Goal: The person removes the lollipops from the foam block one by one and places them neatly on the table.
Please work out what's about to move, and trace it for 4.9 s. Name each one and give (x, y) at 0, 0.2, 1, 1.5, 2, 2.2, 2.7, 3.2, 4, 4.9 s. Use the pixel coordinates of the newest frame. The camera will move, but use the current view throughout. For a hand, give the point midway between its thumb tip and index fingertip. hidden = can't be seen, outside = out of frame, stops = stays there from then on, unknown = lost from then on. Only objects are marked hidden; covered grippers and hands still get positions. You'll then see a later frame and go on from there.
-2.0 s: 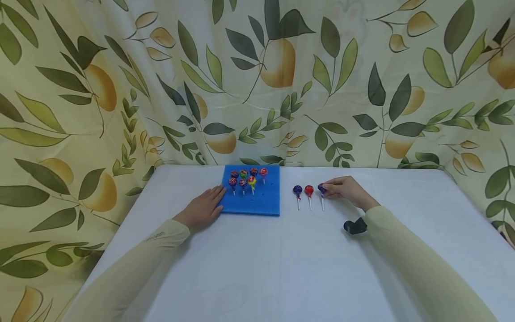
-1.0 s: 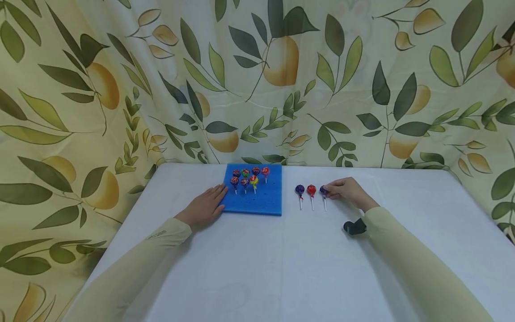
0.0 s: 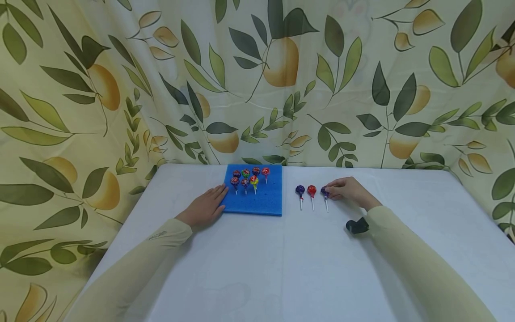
right hand: (334, 189) (334, 190) (334, 190) (335, 190) (334, 190) (333, 190) (335, 189) (339, 188) (313, 178) (271, 184)

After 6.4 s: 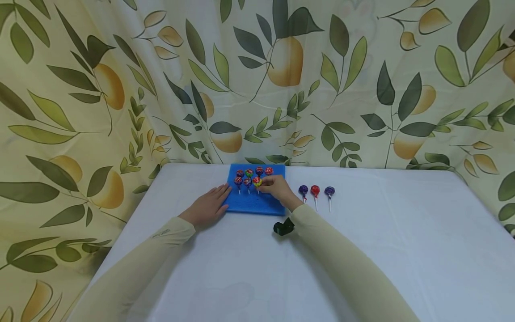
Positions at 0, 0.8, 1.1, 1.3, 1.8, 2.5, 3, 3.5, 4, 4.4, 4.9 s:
yellow lollipop: (257, 182) (262, 177) (270, 174) (276, 173) (296, 169) (326, 173) (340, 177) (348, 182) (347, 188) (344, 192) (343, 192)
right hand: (267, 186) (271, 180) (278, 178) (285, 177) (305, 175) (334, 178) (348, 183) (357, 188) (357, 194) (355, 197) (354, 198)

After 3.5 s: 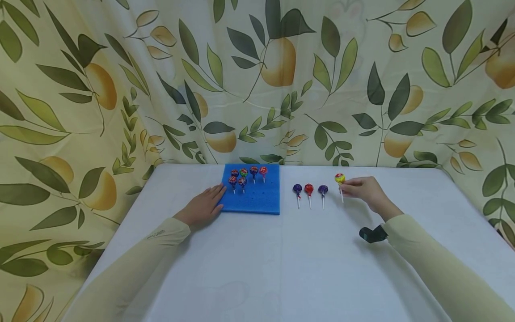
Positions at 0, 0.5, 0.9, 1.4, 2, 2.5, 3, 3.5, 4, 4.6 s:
yellow lollipop: (340, 181) (340, 186) (337, 190) stops
right hand: (349, 186) (349, 192) (348, 195) stops

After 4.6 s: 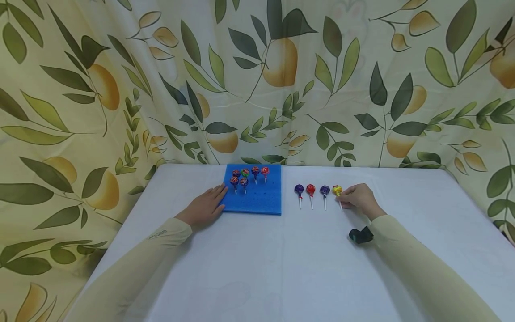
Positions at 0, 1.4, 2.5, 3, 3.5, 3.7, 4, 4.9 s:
right hand: (349, 199) (353, 195) (304, 178) (281, 180) (272, 185) (269, 186) (265, 186) (255, 187)

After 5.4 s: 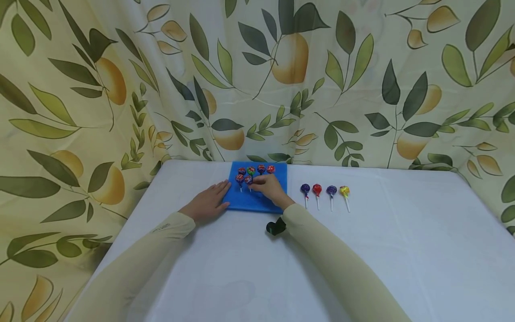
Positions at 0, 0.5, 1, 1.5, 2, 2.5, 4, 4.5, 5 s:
purple lollipop: (249, 181) (249, 180) (249, 177) (248, 176) (253, 173) (263, 167) (319, 164) (339, 168) (352, 173)
right hand: (259, 184) (258, 182) (258, 180) (258, 178) (263, 177) (274, 173) (330, 171) (349, 174) (362, 179)

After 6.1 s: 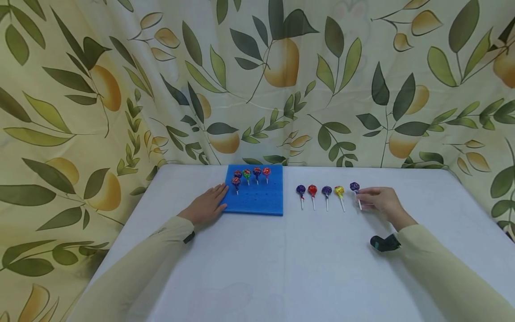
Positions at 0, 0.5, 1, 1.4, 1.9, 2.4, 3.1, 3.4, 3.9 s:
right hand: (366, 194) (364, 197) (364, 198) (363, 199) (362, 200) (360, 201) (364, 200) (366, 196) (352, 197)

